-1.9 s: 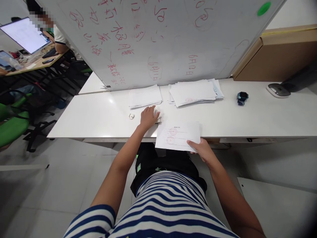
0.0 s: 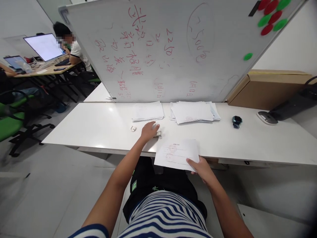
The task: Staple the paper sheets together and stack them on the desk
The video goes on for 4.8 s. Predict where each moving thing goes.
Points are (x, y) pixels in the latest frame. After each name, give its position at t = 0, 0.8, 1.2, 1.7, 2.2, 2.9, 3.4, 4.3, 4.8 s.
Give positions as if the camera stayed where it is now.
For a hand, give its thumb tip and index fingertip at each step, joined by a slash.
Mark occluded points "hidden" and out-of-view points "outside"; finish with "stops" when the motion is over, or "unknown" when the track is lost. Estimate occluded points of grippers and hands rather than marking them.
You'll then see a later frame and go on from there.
paper set with two red stamps: (177, 154) (184, 154) (184, 154) (184, 153) (184, 143) (159, 109) (150, 112) stops
left hand: (158, 125)/(155, 122) (159, 126)/(156, 124) (159, 126)/(156, 124) (157, 123)/(158, 124) (151, 140)/(151, 135) (150, 140)/(149, 134) stops
right hand: (186, 159)/(187, 157) (194, 158)/(194, 155) (193, 159)/(193, 157) (193, 161)/(195, 157) (194, 146)/(194, 145) (167, 110)/(168, 109) (157, 111)/(159, 110) (183, 120)/(188, 114) (187, 117)/(187, 115)

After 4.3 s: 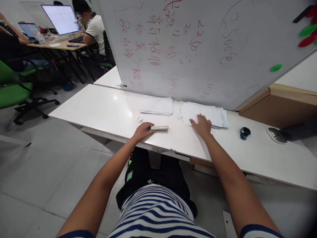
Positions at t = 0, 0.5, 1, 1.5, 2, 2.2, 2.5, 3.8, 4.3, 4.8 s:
beige stapler: (158, 128) (159, 128) (154, 124) stops
white paper set with one red stamp: (203, 114) (203, 115) (196, 120) (192, 146) (196, 146) (194, 152) (190, 152) (188, 153) (185, 153) (183, 152)
left hand: (155, 132)/(155, 126) (155, 132)/(154, 126) (150, 128)/(147, 127) (151, 127)/(146, 120) (182, 158)/(186, 146) (179, 161)/(184, 149) (177, 161)/(179, 150) (148, 127)/(141, 135) (156, 135)/(151, 138) (154, 133)/(149, 141)
right hand: (192, 120)/(197, 116) (196, 118)/(196, 117) (200, 122)/(198, 121) (178, 150)/(180, 144) (211, 162)/(206, 163) (208, 162)/(203, 162) (201, 164)/(198, 165) (199, 163)/(195, 163) (197, 162)/(193, 162) (209, 160)/(192, 159)

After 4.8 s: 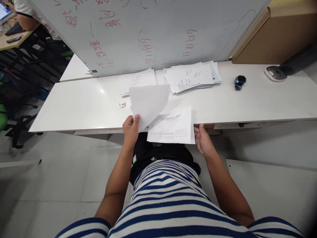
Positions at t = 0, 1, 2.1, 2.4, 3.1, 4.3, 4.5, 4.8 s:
beige stapler: (138, 104) (138, 104) (138, 104) (138, 104) (140, 103) (142, 109) (144, 108) (145, 108)
white paper set with one red stamp: (170, 125) (171, 130) (162, 110) (157, 110) (177, 123) (166, 126) stops
left hand: (137, 116)/(136, 125) (168, 145)/(166, 135) (150, 112)/(149, 108) (147, 111)/(148, 111) (145, 104)/(143, 101) (144, 96)/(145, 99) (151, 95)/(148, 96) (152, 97)/(148, 94)
right hand: (202, 124)/(185, 128) (191, 128)/(184, 127) (173, 114)/(172, 112) (170, 114)/(169, 112) (188, 127)/(187, 126) (177, 128)/(175, 128) stops

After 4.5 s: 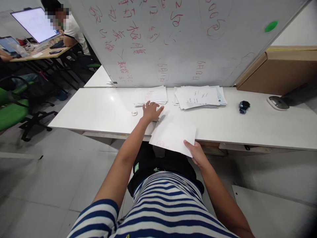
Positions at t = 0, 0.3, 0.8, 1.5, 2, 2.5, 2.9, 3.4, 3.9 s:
white paper set with one red stamp: (173, 137) (174, 137) (174, 136) (174, 137) (174, 136) (174, 137) (175, 136) (173, 136) (187, 138)
left hand: (163, 107)/(159, 107) (163, 109)/(159, 106) (163, 109)/(159, 106) (163, 110)/(159, 107) (163, 110)/(159, 106) (163, 110)/(159, 106) (165, 111)/(161, 106) (162, 110)/(159, 107) (144, 111)/(148, 114)
right hand: (184, 140)/(182, 140) (184, 140)/(182, 140) (184, 140)/(182, 140) (184, 140)/(182, 140) (184, 140)/(183, 140) (184, 140)/(183, 140) (184, 140)/(183, 140) (183, 140)/(181, 139) (198, 141)/(197, 139)

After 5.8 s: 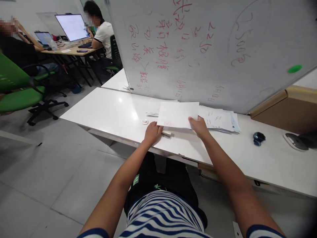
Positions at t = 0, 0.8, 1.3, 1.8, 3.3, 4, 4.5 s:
beige stapler: (163, 133) (164, 133) (164, 133) (163, 133) (162, 131) (159, 128) (162, 129)
white paper set with one red stamp: (178, 114) (163, 107) stops
paper set with black text: (216, 119) (216, 119) (216, 119) (216, 119) (216, 119) (192, 149) (192, 150)
left hand: (162, 126)/(161, 127) (162, 126)/(161, 127) (162, 126)/(161, 128) (162, 126)/(161, 128) (162, 125)/(161, 128) (158, 124)/(156, 127) (168, 132)/(165, 122)
right hand: (189, 117)/(188, 116) (171, 108)/(171, 107) (172, 105)/(173, 105) (171, 106)/(181, 98) (202, 120)/(202, 118) (178, 158)/(178, 151) (216, 170)/(215, 169)

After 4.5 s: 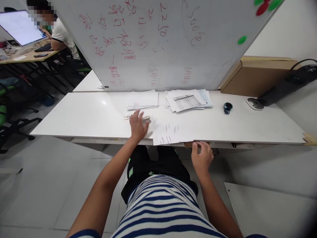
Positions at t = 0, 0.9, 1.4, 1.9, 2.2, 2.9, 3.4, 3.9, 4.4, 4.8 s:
paper set with black text: (173, 131) (177, 142) (170, 131) (166, 125) (166, 131) (169, 134) (168, 139) (170, 134) (167, 136) (167, 137)
left hand: (148, 121)/(144, 112) (161, 147)/(162, 140) (155, 134)/(157, 131) (158, 128)/(159, 127) (156, 130)/(155, 128) (158, 132)/(153, 119) (172, 143)/(170, 140) (138, 128)/(136, 128) (132, 125)/(131, 134) (142, 131)/(138, 139)
right hand: (195, 143)/(196, 142) (189, 143)/(189, 142) (185, 139)/(184, 132) (175, 131)/(175, 128) (178, 143)/(176, 142) (182, 146)/(179, 145) (178, 147)/(176, 148) (184, 145)/(180, 145) stops

